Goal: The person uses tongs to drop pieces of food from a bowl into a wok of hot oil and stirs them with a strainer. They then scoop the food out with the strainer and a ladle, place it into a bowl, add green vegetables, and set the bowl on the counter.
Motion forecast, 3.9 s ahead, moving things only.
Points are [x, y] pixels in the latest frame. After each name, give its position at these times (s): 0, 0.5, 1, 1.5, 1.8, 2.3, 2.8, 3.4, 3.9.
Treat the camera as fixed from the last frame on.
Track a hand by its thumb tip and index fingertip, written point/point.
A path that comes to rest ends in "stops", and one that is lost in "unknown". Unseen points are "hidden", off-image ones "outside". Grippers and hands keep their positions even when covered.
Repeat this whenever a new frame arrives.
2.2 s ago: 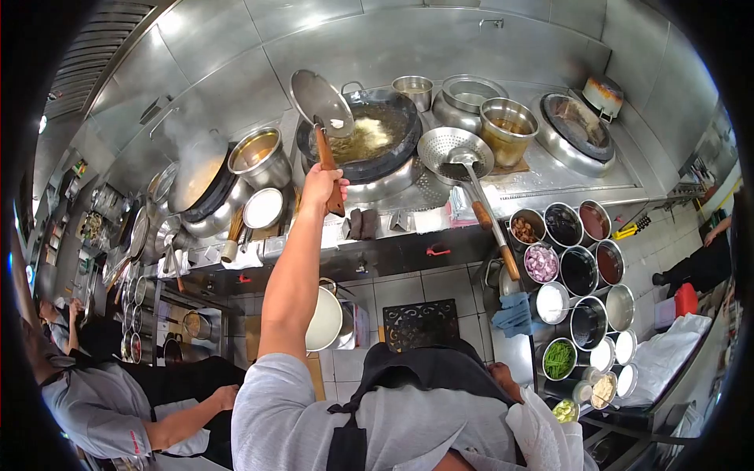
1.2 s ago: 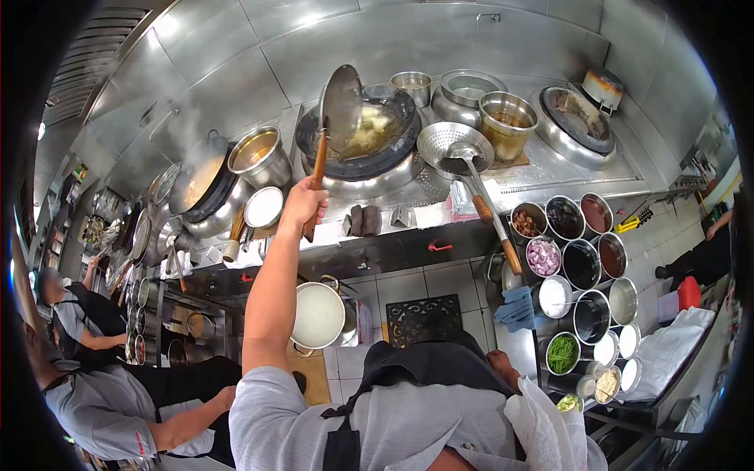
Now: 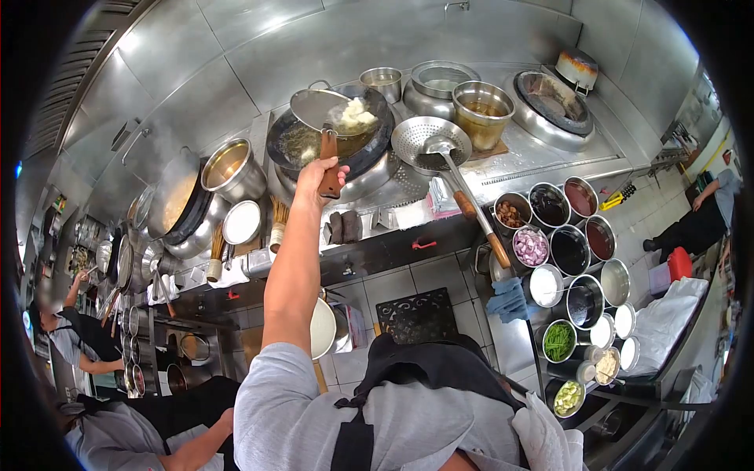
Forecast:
mesh strainer with wooden handle: [330, 120] [339, 100] [341, 112] [270, 119] [287, 118] [327, 139] [321, 144] stops
pale fried food pieces: [356, 114] [368, 125] [346, 134] [332, 141] [332, 141] hidden hidden hidden hidden
left hand: [335, 158]/[334, 159] [337, 187]/[332, 175] [326, 201]/[322, 184] [278, 197]/[274, 185] [293, 192]/[293, 183] [294, 217]/[289, 196] [409, 361]/[401, 348] [397, 397]/[389, 385] [372, 427]/[363, 414]
right hand: [486, 380]/[489, 379] [490, 354]/[490, 353] [486, 365]/[488, 360] [480, 364]/[479, 359] [484, 369]/[483, 365] [485, 368]/[484, 366] [471, 335]/[473, 336] [473, 360]/[473, 356] [450, 368]/[450, 362]

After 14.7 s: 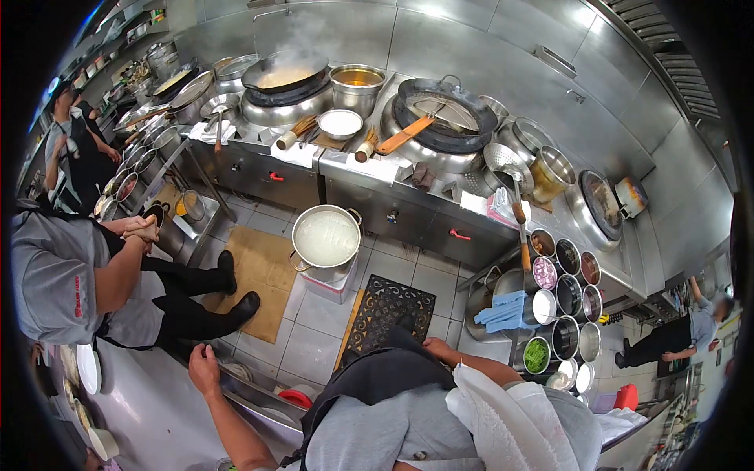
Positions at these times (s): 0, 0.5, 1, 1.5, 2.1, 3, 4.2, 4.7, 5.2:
mesh strainer with wooden handle: [438, 115] [438, 115] [438, 115] [438, 115] [438, 115] [438, 115] [438, 77] [446, 92] [476, 105]
pale fried food pieces: hidden hidden hidden hidden hidden hidden [433, 119] [433, 119] [467, 117]
left hand: [207, 348]/[201, 346] [207, 348]/[201, 347] [208, 348]/[203, 348] [361, 363]/[357, 357] [330, 363]/[325, 365] [367, 310]/[365, 313] [395, 107]/[395, 99] [434, 123]/[430, 122] [479, 126]/[478, 130]
right hand: [415, 350]/[420, 349] [416, 350]/[421, 350] [417, 351]/[421, 353] [429, 343]/[431, 343] [447, 300]/[451, 295] [462, 255]/[467, 242] [452, 328]/[453, 328] [470, 324]/[467, 323] [493, 276]/[489, 274]

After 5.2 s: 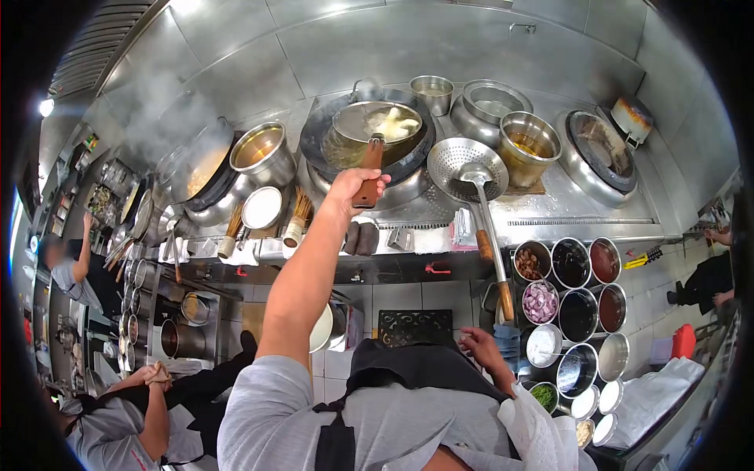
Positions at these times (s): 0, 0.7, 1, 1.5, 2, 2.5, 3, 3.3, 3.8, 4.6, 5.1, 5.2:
mesh strainer with wooden handle: [377, 127] [350, 135] [349, 130] [356, 135] [342, 127] [397, 112] [517, 124] [534, 128] stops
long steel ladle: [487, 212] [494, 196] [453, 90] [377, 149] [415, 131] [426, 135] [543, 152] [558, 153] [383, 216] outside outside outside
pale fried food pieces: [396, 124] [358, 129] [357, 123] [353, 131] [392, 102] [403, 106] [537, 116] [551, 114] [319, 173] outside outside outside
left hand: [378, 172]/[381, 175] [351, 211]/[345, 204] [351, 216]/[346, 205] [349, 220]/[347, 208] [346, 222]/[340, 206] [389, 216]/[386, 197] [521, 202]/[515, 191] [539, 217]/[528, 204] [403, 372]/[393, 362] [319, 465]/[316, 458] outside outside
right hand: [465, 338]/[464, 332] [508, 273]/[515, 249] [468, 200]/[477, 170] [379, 166]/[385, 174] [408, 166]/[415, 170] [434, 159]/[439, 165] [551, 176]/[550, 183] [565, 189]/[564, 190] [455, 292]/[436, 274] outside outside outside

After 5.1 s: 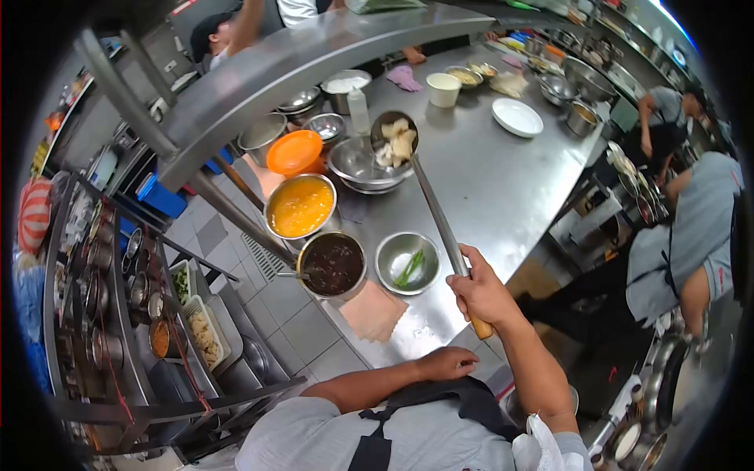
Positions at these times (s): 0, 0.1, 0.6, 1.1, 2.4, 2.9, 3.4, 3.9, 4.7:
long steel ladle: [426, 191] [420, 190] [476, 193] [547, 360] outside stops
small steel bowl: [406, 263] [406, 263] [406, 263] [488, 261] outside outside outside outside [537, 410]
bunch of green vegetable stalks: [410, 267] [410, 267] [410, 267] [483, 266] outside outside outside outside hidden
pale fried food pieces: [396, 142] [382, 157] [377, 165] [377, 165] hidden hidden hidden hidden hidden
left hand: [471, 369]/[477, 362] [472, 367]/[477, 360] [401, 288]/[406, 295] [469, 281]/[473, 277] outside outside outside outside [521, 417]/[522, 414]
right hand: [452, 281]/[456, 252] [449, 273]/[455, 241] [504, 307]/[503, 275] [519, 457]/[527, 435] outside outside outside unknown

